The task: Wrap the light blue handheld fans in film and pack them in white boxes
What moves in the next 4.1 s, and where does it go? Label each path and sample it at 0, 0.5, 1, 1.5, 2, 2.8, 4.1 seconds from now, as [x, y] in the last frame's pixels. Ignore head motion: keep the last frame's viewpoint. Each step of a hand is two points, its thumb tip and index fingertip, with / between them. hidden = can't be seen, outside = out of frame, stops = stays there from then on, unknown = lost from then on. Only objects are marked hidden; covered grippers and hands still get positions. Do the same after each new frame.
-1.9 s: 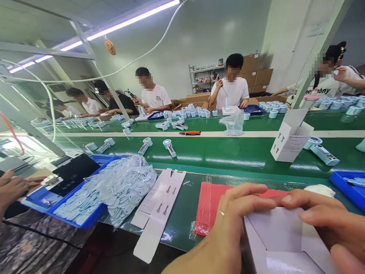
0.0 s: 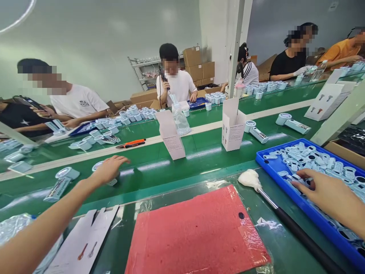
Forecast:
light blue handheld fan: [105, 173] [114, 172] [220, 236] [206, 235] [212, 236] outside [208, 272]
light blue fan handle cover: [302, 181] [318, 173] [248, 217] [204, 238] [203, 243] outside outside
left hand: [128, 166]/[132, 166] [114, 170]/[118, 172] [195, 257]/[208, 235] [190, 259]/[184, 225] [191, 259]/[184, 230] outside/[193, 272] outside/[200, 252]
right hand: [292, 179]/[297, 180] [301, 166]/[305, 172] [230, 227]/[231, 211] [198, 243]/[200, 233] [192, 249]/[197, 248] outside/[203, 257] outside/[201, 261]

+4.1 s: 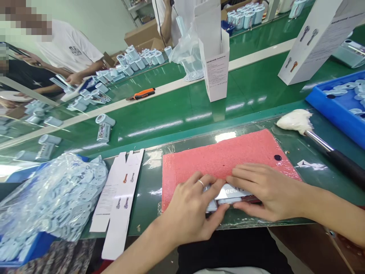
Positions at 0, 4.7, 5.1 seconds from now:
light blue handheld fan: [226, 196] [196, 95] [196, 95]
light blue handheld fan: [104, 127] [228, 166] [233, 175]
light blue fan handle cover: hidden outside [265, 177]
left hand: [226, 203]/[227, 182] [251, 173]/[263, 156] [233, 185]/[234, 171]
right hand: [234, 204]/[227, 189] [343, 178]/[328, 164] [262, 181]/[257, 175]

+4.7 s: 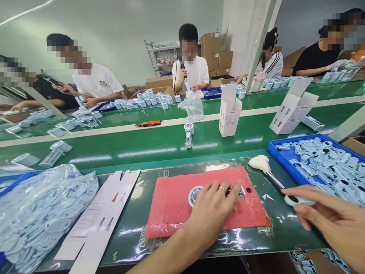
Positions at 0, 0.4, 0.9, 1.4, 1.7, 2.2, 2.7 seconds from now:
light blue handheld fan: [214, 196] [215, 204] [216, 205] [214, 204] [223, 215] [226, 222] [228, 225]
light blue fan handle cover: [300, 201] [237, 202] [222, 201] [222, 203] [229, 225] [229, 233] [228, 235]
left hand: [230, 202]/[238, 186] [215, 211]/[216, 197] [215, 213]/[213, 193] [212, 211]/[214, 197] [216, 231]/[218, 225] [223, 235]/[222, 209] [224, 236]/[223, 211]
right hand: [283, 204]/[276, 195] [234, 205]/[232, 200] [220, 205]/[218, 206] [218, 207]/[225, 210] [233, 229]/[225, 208] [233, 235]/[231, 221] [229, 234]/[229, 222]

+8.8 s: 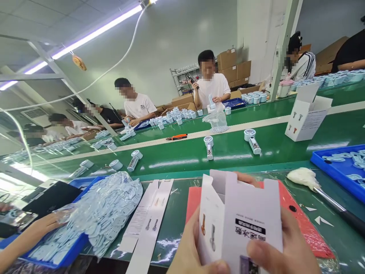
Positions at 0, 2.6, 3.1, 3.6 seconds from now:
white printed fan box: [240, 225] hidden hidden [185, 183]
left hand: [229, 265]/[229, 201] [231, 221]/[237, 214] [249, 242]/[256, 215] [209, 211]/[203, 190]

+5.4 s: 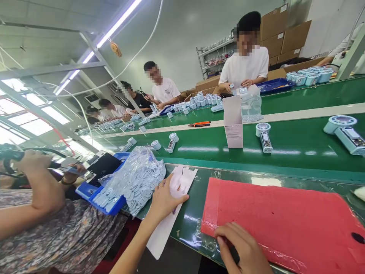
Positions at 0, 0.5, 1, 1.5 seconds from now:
white printed fan box: [173, 202] [194, 194] [216, 196] [247, 201]
left hand: [186, 195]/[174, 174] [199, 207]/[181, 181] [215, 207]/[205, 182] [247, 213]/[238, 187]
right hand: [219, 237]/[215, 244] [221, 190]/[223, 178] [254, 189]/[249, 190] outside

